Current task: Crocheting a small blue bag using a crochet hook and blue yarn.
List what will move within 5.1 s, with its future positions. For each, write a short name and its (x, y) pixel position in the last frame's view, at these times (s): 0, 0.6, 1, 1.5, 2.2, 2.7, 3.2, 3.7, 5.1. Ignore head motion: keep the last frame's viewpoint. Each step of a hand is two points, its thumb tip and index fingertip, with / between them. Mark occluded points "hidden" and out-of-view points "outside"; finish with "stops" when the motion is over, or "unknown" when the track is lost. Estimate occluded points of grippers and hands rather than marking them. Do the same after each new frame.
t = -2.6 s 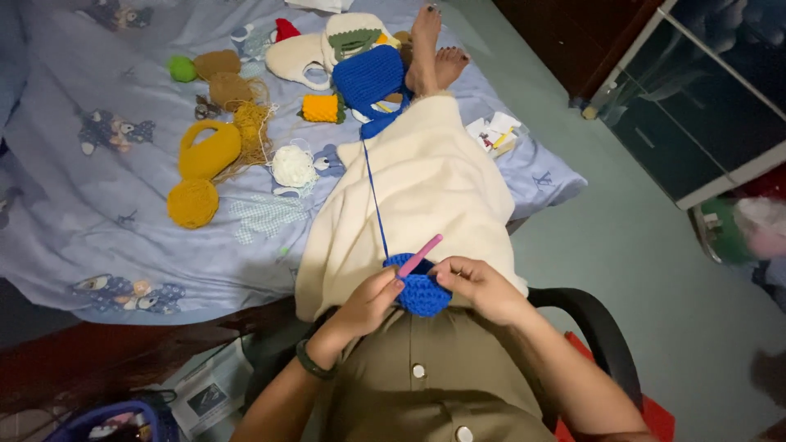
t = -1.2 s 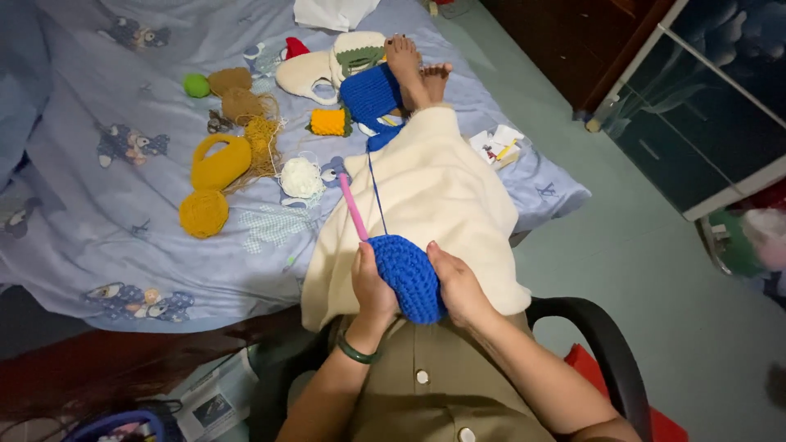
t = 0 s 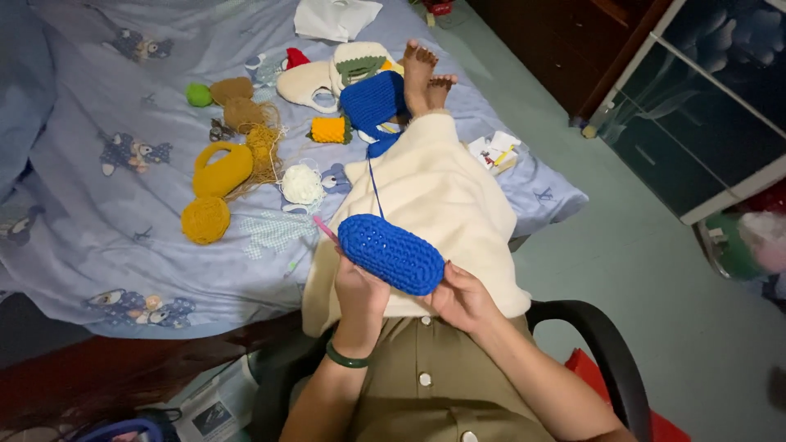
small unfinished blue crochet bag: (391, 254) (387, 275) (386, 292) (291, 106) (348, 205) (374, 250) (429, 310) (427, 304) (417, 273)
pink-handled crochet hook: (332, 236) (333, 213) (358, 225) (209, 15) (388, 169) (455, 226) (452, 297) (456, 289) (459, 279)
left hand: (340, 260)/(355, 245) (352, 238)/(363, 245) (358, 251)/(363, 272) (207, 44)/(224, 1) (382, 156)/(393, 149) (397, 268)/(401, 272) (436, 333)/(438, 308) (433, 312)/(433, 292) (434, 287)/(437, 272)
right hand: (444, 260)/(423, 258) (435, 284)/(429, 297) (416, 303)/(417, 313) (455, 258)/(451, 252) (435, 270)/(442, 252) (464, 331)/(453, 312) (461, 305)/(453, 289) (454, 291)/(447, 289) (465, 290)/(447, 279)

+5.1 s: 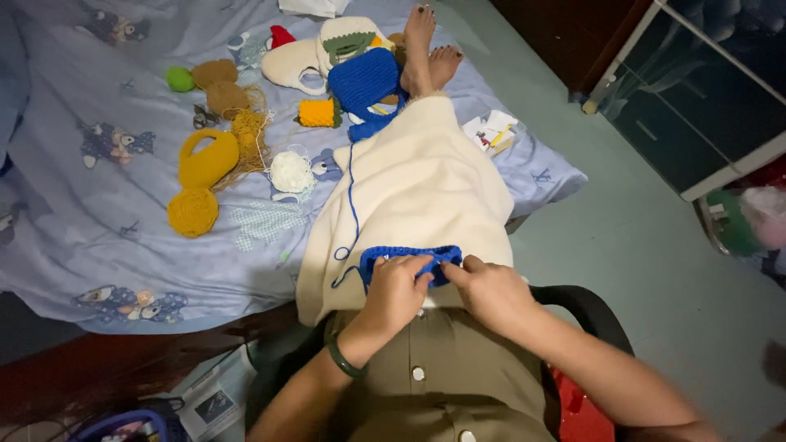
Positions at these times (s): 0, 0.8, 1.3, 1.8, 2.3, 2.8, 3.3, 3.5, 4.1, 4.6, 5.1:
small unfinished blue crochet bag: (414, 263) (418, 285) (419, 284) (416, 279) (394, 272) (408, 284) (405, 315) (403, 319) (423, 311) (427, 306) (413, 290)
pink-handled crochet hook: (457, 268) (457, 274) (452, 274) (450, 275) (433, 276) (442, 279) (461, 295) (461, 302) (449, 298) (448, 293) (445, 292)
left hand: (432, 276)/(434, 261) (418, 278)/(426, 270) (419, 284)/(424, 279) (423, 283)/(423, 265) (427, 280)/(416, 268) (427, 290)/(403, 294) (420, 318)/(405, 309) (420, 327)/(418, 313) (431, 316)/(398, 318) (414, 319)/(417, 304) (421, 302)/(409, 299)
right hand: (464, 279)/(445, 267) (468, 281)/(452, 274) (458, 279)/(436, 270) (456, 280)/(429, 267) (431, 279)/(419, 265) (454, 288)/(443, 280) (463, 301)/(468, 304) (463, 303)/(467, 308) (451, 299)/(420, 288) (452, 297)/(430, 287) (465, 297)/(442, 294)

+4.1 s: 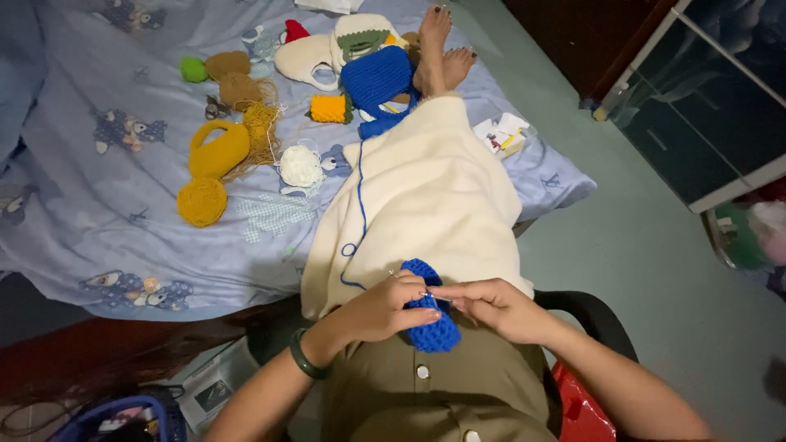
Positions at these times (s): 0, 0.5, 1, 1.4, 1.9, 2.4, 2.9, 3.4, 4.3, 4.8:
small unfinished blue crochet bag: (429, 311) (432, 306) (419, 290) (415, 251) (426, 282) (432, 275) (437, 280) (409, 270) (408, 328) (442, 302)
pink-handled crochet hook: (456, 298) (455, 294) (451, 293) (451, 265) (455, 281) (461, 270) (464, 273) (450, 271) (473, 304) (471, 300)
left hand: (437, 316)/(403, 316) (419, 318)/(422, 303) (426, 302)/(414, 298) (431, 269)/(424, 266) (426, 284)/(428, 277) (433, 282)/(433, 275) (439, 283)/(436, 263) (446, 272)/(432, 256) (432, 335)/(426, 315) (451, 314)/(423, 312)
right hand: (457, 299)/(427, 288) (458, 298)/(437, 287) (471, 298)/(448, 295) (459, 277)/(445, 262) (473, 286)/(462, 282) (463, 274)/(444, 260) (468, 272)/(445, 261) (447, 277)/(437, 261) (481, 312)/(478, 313) (476, 299)/(446, 276)

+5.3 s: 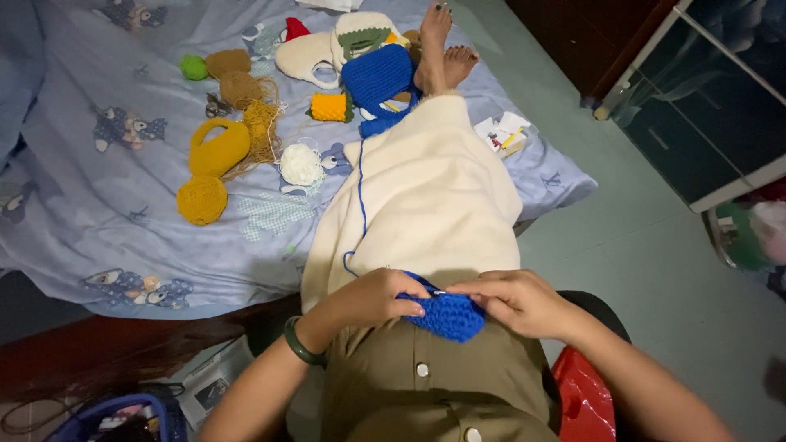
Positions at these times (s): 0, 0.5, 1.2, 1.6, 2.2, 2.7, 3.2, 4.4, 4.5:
small unfinished blue crochet bag: (442, 312) (434, 314) (443, 263) (440, 283) (439, 274) (416, 262) (435, 305) (447, 321) (447, 323)
pink-handled crochet hook: (469, 296) (466, 298) (458, 266) (465, 283) (462, 275) (461, 269) (469, 280) (462, 293) (459, 296)
left hand: (426, 309)/(427, 311) (421, 307)/(412, 313) (440, 287)/(435, 269) (430, 283)/(435, 279) (436, 274)/(436, 271) (440, 269)/(431, 241) (445, 295)/(422, 290) (449, 306)/(408, 311) (450, 312)/(409, 312)
right hand: (485, 294)/(446, 281) (483, 304)/(455, 298) (470, 278)/(457, 271) (490, 289)/(459, 279) (482, 284)/(452, 268) (463, 274)/(447, 256) (475, 288)/(468, 287) (470, 295)/(444, 286) (459, 297)/(440, 292)

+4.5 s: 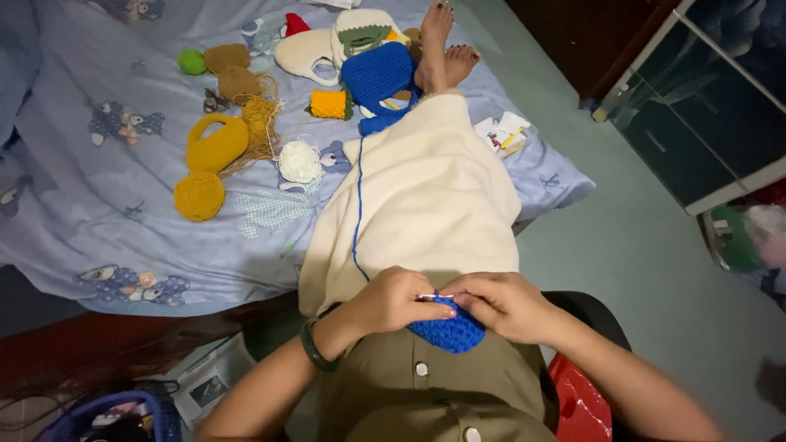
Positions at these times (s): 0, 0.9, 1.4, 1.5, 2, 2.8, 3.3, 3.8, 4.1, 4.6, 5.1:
small unfinished blue crochet bag: (445, 324) (434, 292) (440, 252) (439, 261) (437, 284) (439, 276) (426, 280) (432, 323) (412, 340) (443, 317) (446, 309)
pink-handled crochet hook: (457, 297) (463, 287) (450, 262) (454, 268) (465, 281) (465, 272) (463, 295) (477, 294) (478, 307) (472, 292) (467, 295)
left hand: (448, 314)/(407, 313) (427, 289)/(430, 287) (436, 278)/(429, 263) (433, 288)/(427, 272) (430, 286)/(432, 280) (431, 272)/(434, 244) (465, 300)/(453, 265) (448, 320)/(418, 312) (428, 344)/(404, 321) (454, 309)/(419, 307) (452, 334)/(425, 313)
right hand: (457, 298)/(438, 293) (489, 298)/(463, 289) (456, 274)/(442, 265) (462, 277)/(449, 272) (478, 286)/(450, 273) (472, 275)/(449, 260) (465, 306)/(456, 285) (475, 291)/(489, 298) (478, 312)/(486, 310) (472, 295)/(443, 283) (455, 308)/(450, 291)

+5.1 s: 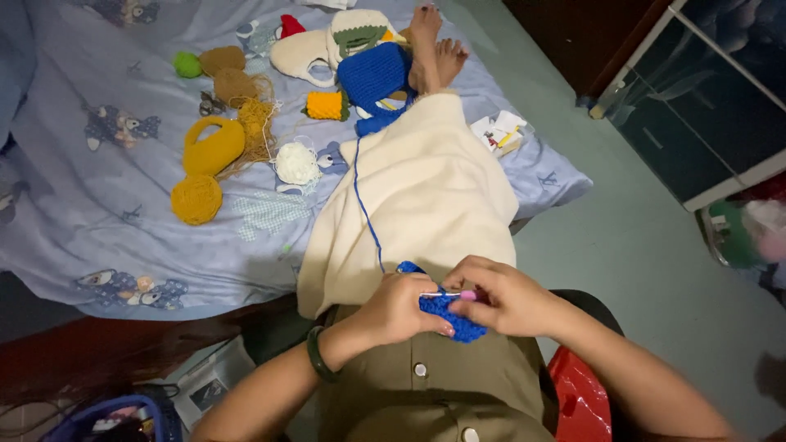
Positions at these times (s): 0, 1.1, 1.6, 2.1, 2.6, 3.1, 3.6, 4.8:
small unfinished blue crochet bag: (445, 309) (430, 332) (427, 331) (431, 285) (425, 289) (424, 299) (432, 309) (417, 277)
pink-handled crochet hook: (465, 295) (453, 308) (455, 310) (459, 285) (456, 279) (460, 289) (462, 289) (455, 275)
left hand: (452, 334)/(424, 313) (401, 359)/(412, 332) (410, 341)/(419, 327) (424, 305)/(423, 302) (424, 302)/(427, 283) (415, 298)/(423, 294) (415, 301)/(424, 302) (441, 278)/(436, 260)
right hand: (454, 309)/(448, 292) (459, 310)/(433, 305) (468, 307)/(441, 308) (468, 298)/(450, 287) (474, 285)/(448, 271) (469, 296)/(445, 289) (467, 296)/(444, 286) (459, 282)/(446, 270)

